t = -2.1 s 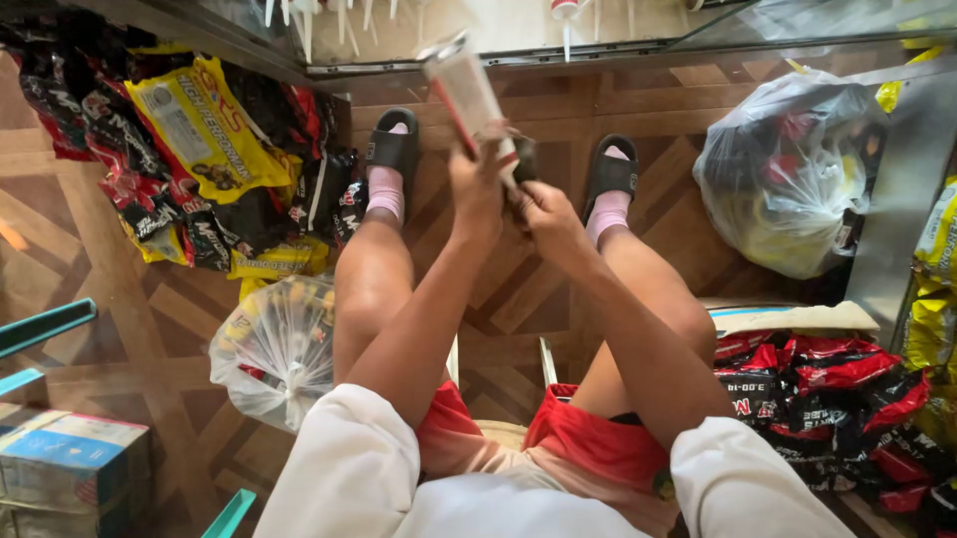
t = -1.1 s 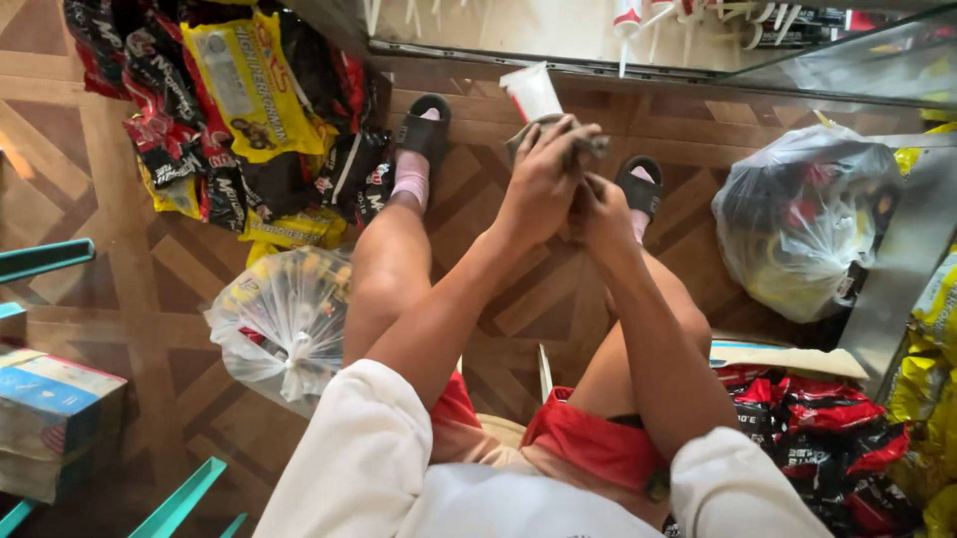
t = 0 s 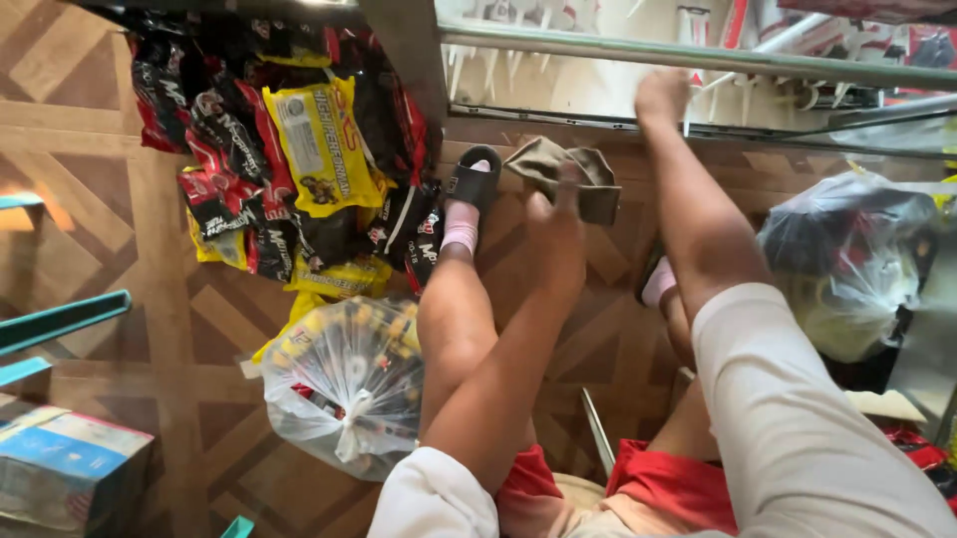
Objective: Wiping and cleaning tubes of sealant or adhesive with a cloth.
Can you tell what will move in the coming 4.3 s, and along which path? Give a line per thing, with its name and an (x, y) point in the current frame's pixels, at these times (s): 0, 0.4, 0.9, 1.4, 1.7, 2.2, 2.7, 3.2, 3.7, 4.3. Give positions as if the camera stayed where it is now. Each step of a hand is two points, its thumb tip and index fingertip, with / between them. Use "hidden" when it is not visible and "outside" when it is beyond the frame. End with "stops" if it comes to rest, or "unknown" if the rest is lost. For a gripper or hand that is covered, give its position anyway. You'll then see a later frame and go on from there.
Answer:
olive-brown cloth: (568, 176) (603, 185) (611, 220) (642, 250) (546, 162) (613, 224) (584, 194) (598, 175) (559, 181) (637, 234)
white and red nozzle tube: (692, 36) (692, 36) (678, 75) (683, 189) (657, 250) (696, 222) (682, 255) (681, 234) (645, 242) (727, 234)
left hand: (564, 170)/(576, 190) (584, 192)/(605, 203) (619, 181)/(588, 189) (662, 193)/(647, 201) (561, 154)/(545, 155) (638, 197)/(618, 196) (547, 148)/(580, 184) (610, 172)/(581, 182) (577, 179)/(566, 183) (664, 206)/(644, 247)
right hand: (660, 81)/(650, 83) (678, 121)/(679, 127) (636, 132)/(651, 139) (638, 281)/(643, 300) (638, 313)/(651, 338) (608, 293)/(618, 317) (635, 278)/(608, 300) (604, 269)/(609, 247) (587, 276)/(596, 274) (682, 221)/(668, 224)

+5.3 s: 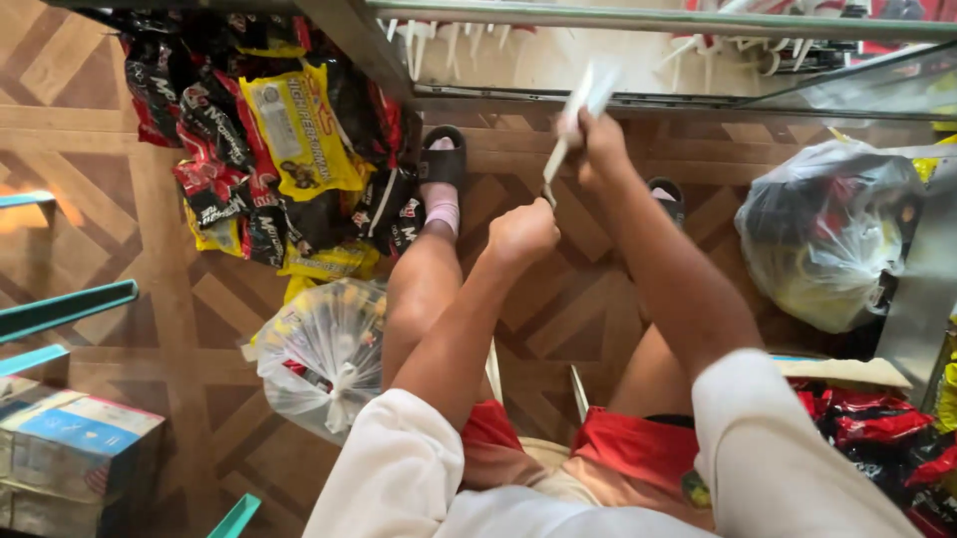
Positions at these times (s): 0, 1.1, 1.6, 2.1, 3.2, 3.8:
olive-brown cloth: (547, 197) (536, 211) (540, 161) (538, 144) (599, 193) (630, 246)
white and red nozzle tube: hidden hidden (600, 124) (551, 195) (588, 144) (701, 164)
left hand: (551, 221)/(535, 219) (529, 230)/(522, 228) (553, 141)/(567, 167) (560, 131)/(546, 142) (608, 167)/(592, 174) (648, 208)/(633, 251)

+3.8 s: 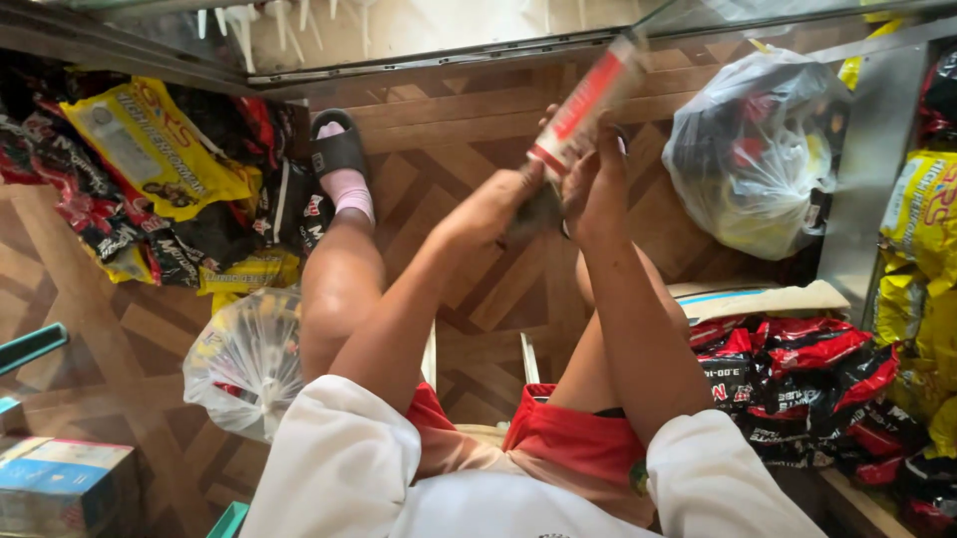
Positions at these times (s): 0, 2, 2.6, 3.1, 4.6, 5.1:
olive-brown cloth: (531, 209) (494, 188) (489, 158) (522, 172) (453, 117) (426, 139)
white and red nozzle tube: hidden hidden outside (510, 149) (467, 181) (480, 191)
left hand: (540, 166)/(538, 213) (488, 218)/(490, 223) (482, 184)/(471, 178) (521, 145)/(515, 152) (462, 137)/(450, 129) (441, 109)/(465, 139)
right hand: (616, 111)/(576, 104) outside outside (498, 224)/(524, 221) (479, 223)/(510, 241) (473, 181)/(473, 192)

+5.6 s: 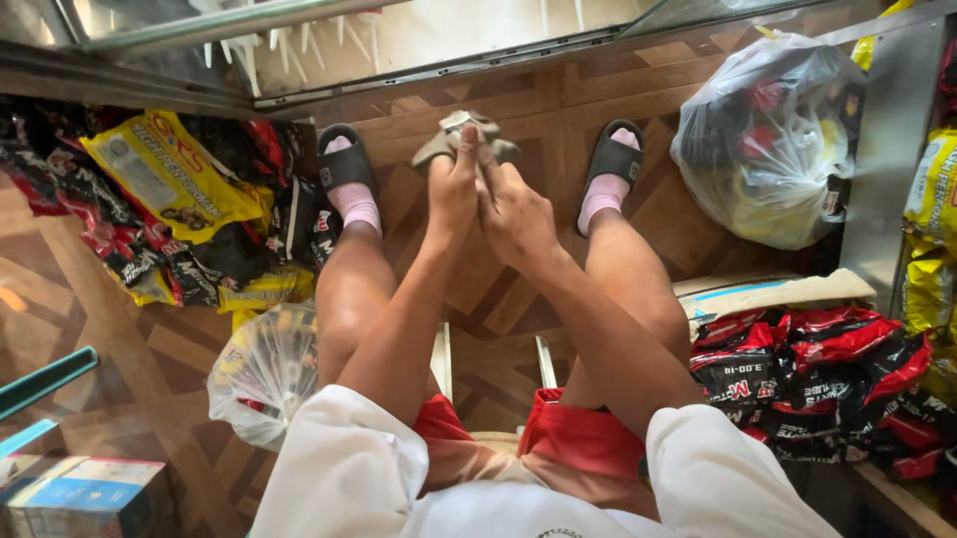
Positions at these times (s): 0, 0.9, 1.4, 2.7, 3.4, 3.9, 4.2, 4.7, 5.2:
olive-brown cloth: (461, 142) (481, 150) (502, 179) (442, 163) (437, 136) (449, 135) (442, 128) (468, 160) (460, 128)
white and red nozzle tube: (476, 158) (524, 165) (589, 142) hidden hidden hidden hidden hidden hidden
white and red nozzle tube: hidden hidden hidden hidden (505, 4) (480, 126) (477, 121) (443, 142) (454, 169)
left hand: (471, 128)/(480, 138) (522, 155)/(504, 203) (541, 183)/(519, 224) (464, 182)/(456, 200) (451, 147)/(456, 158) (433, 110)/(467, 110) (432, 130)/(454, 123) (437, 120)/(466, 137) (400, 108)/(461, 122)
right hand: (474, 180)/(481, 162) (540, 128)/(544, 122) (634, 98)/(644, 106) outside (518, 81)/(511, 65) (499, 251)/(503, 257) (499, 243)/(488, 236) (495, 251)/(502, 258) (480, 249)/(469, 254)

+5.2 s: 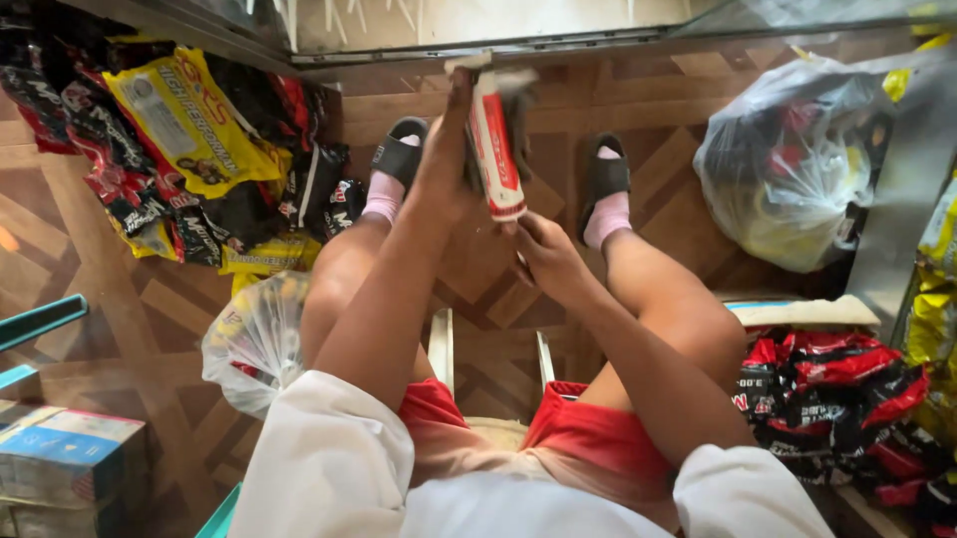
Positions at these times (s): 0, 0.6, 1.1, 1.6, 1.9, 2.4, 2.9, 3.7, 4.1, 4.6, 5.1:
olive-brown cloth: (505, 105) (375, 89) (358, 112) (456, 102) (540, 152) (531, 212) (483, 124) (503, 153) (504, 128) (593, 177) (561, 229)
white and red nozzle tube: (493, 146) (445, 156) (446, 145) (451, 128) (493, 88) (565, 123) outside hidden hidden hidden hidden
white and red nozzle tube: hidden hidden hidden hidden hidden hidden hidden hidden hidden (550, 90) (669, 149)
left hand: (453, 79)/(505, 100) (353, 77)/(383, 91) (366, 101)/(382, 119) (432, 102)/(428, 108) (541, 145)/(528, 150) (566, 162)/(540, 179) (493, 152)/(477, 148) (507, 183)/(501, 178) (499, 169)/(497, 158) (561, 161)/(570, 174) (568, 218)/(583, 235)
right hand: (509, 227)/(497, 233) (496, 226)/(505, 258) (502, 224)/(512, 219) (506, 213)/(509, 184) (530, 199)/(537, 169) (565, 146)/(565, 148) outside unknown

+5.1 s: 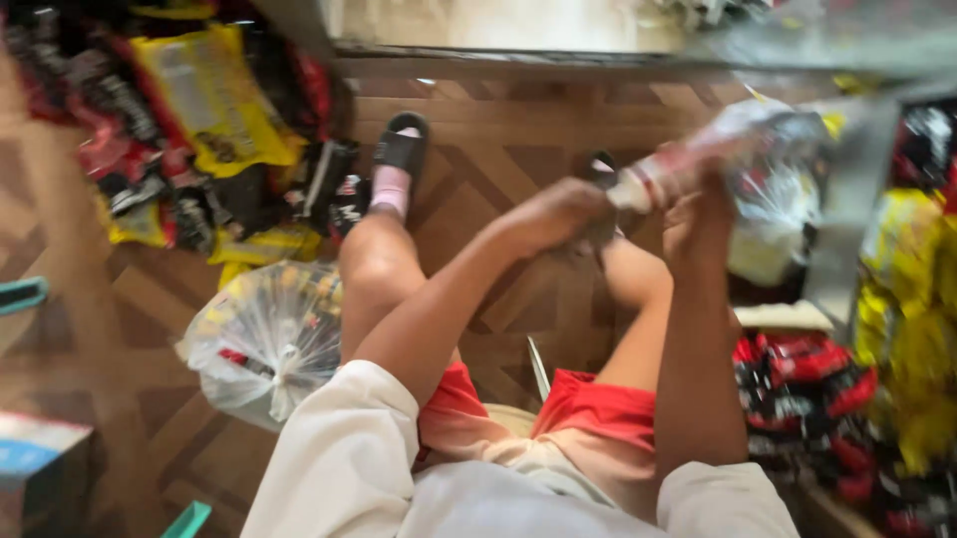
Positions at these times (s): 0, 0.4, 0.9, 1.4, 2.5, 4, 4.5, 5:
olive-brown cloth: (595, 221) (598, 204) (572, 197) (587, 172) (538, 135) (491, 109) (462, 82) (467, 94)
white and red nozzle tube: (688, 158) (655, 146) (638, 153) (651, 165) (488, 106) (515, 122) outside hidden
left hand: (603, 211)/(613, 227) (614, 201)/(611, 212) (568, 209)/(560, 192) (566, 185)/(571, 178) (517, 107)/(521, 126) (519, 118)/(512, 121) (471, 83)/(482, 104) (455, 95)/(472, 108)
right hand: (711, 169)/(689, 158) (678, 122)/(659, 125) (652, 134)/(639, 136) (661, 159)/(651, 160) (539, 195)/(531, 205) (546, 218)/(536, 215) (482, 35)/(490, 61) (571, 23)/(567, 21)

